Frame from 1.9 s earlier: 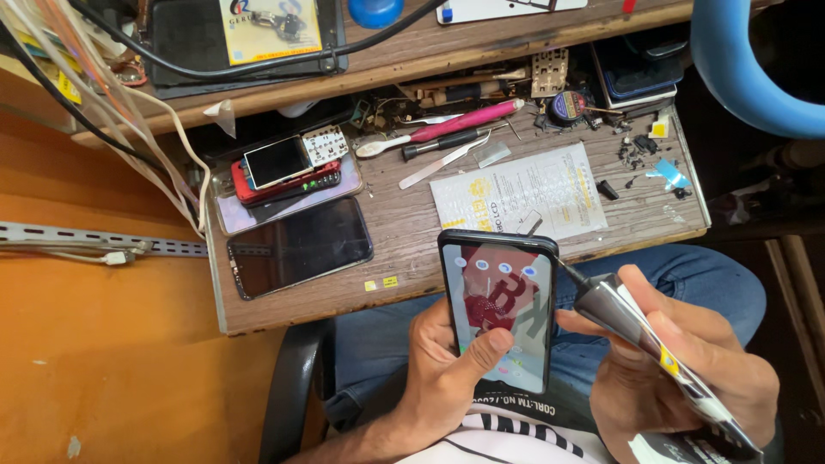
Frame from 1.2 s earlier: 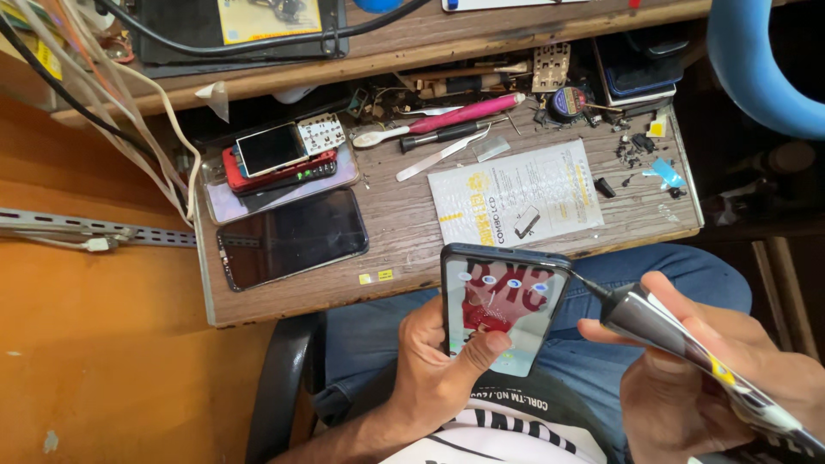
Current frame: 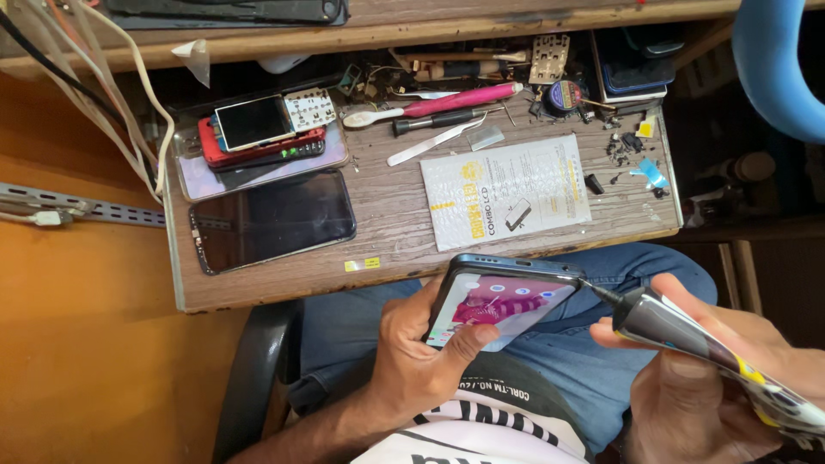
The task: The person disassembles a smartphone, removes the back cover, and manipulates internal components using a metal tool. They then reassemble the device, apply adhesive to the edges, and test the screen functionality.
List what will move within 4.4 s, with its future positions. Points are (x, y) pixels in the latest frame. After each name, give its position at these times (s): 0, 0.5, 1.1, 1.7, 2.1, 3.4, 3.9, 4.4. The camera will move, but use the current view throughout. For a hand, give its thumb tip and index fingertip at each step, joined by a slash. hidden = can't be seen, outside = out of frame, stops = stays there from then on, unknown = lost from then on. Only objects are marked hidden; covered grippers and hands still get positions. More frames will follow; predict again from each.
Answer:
black and yellow glue tube: (715, 354) (716, 347) (715, 348) (721, 346) (726, 342) (704, 338) (714, 333) (712, 332)
left hand: (498, 330)/(486, 277) (495, 330)/(465, 256) (491, 330)/(482, 307) (489, 328)/(477, 307) (488, 325)/(474, 308) stops
right hand: (682, 332)/(634, 325) (683, 324)/(679, 277) (689, 336)/(673, 287) (700, 343)/(675, 290) (702, 329)/(697, 287) (681, 336)/(669, 294) (665, 320)/(666, 274) (687, 338)/(686, 289)

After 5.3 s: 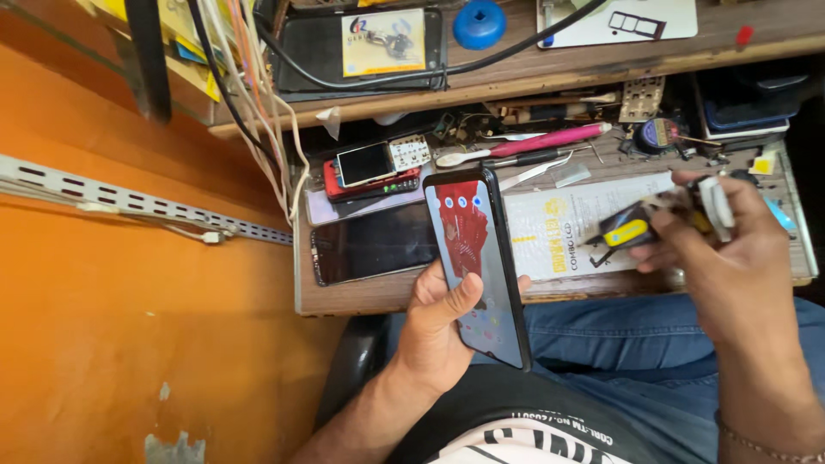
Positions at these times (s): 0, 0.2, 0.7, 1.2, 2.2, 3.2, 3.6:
smartphone with red wallpaper: (477, 267) (479, 264) (512, 258) (534, 269) (540, 293) (503, 326) (488, 316)
black and yellow glue tube: (655, 219) (621, 213) (647, 211) stops
left hand: (473, 279)/(492, 251) (475, 275)/(493, 245) (521, 285)/(522, 270) (543, 300)/(539, 276) (541, 252)/(549, 230) (483, 266)/(498, 258) (482, 273)/(496, 258)
right hand: (668, 224)/(682, 191) (627, 209)/(650, 179) (581, 279)/(583, 233) (565, 278)/(568, 254) (551, 287)/(561, 267) outside outside

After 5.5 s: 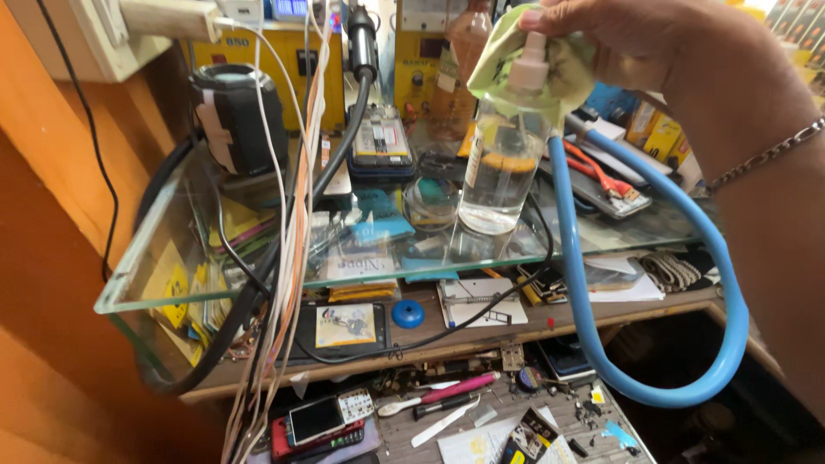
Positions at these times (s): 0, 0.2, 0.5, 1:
light green cloth: (531, 67) (536, 58) (504, 69) hidden
right hand: (528, 13)/(526, 25) (527, 7)/(531, 16) (499, 25)/(488, 34) (520, 190)/(510, 187)

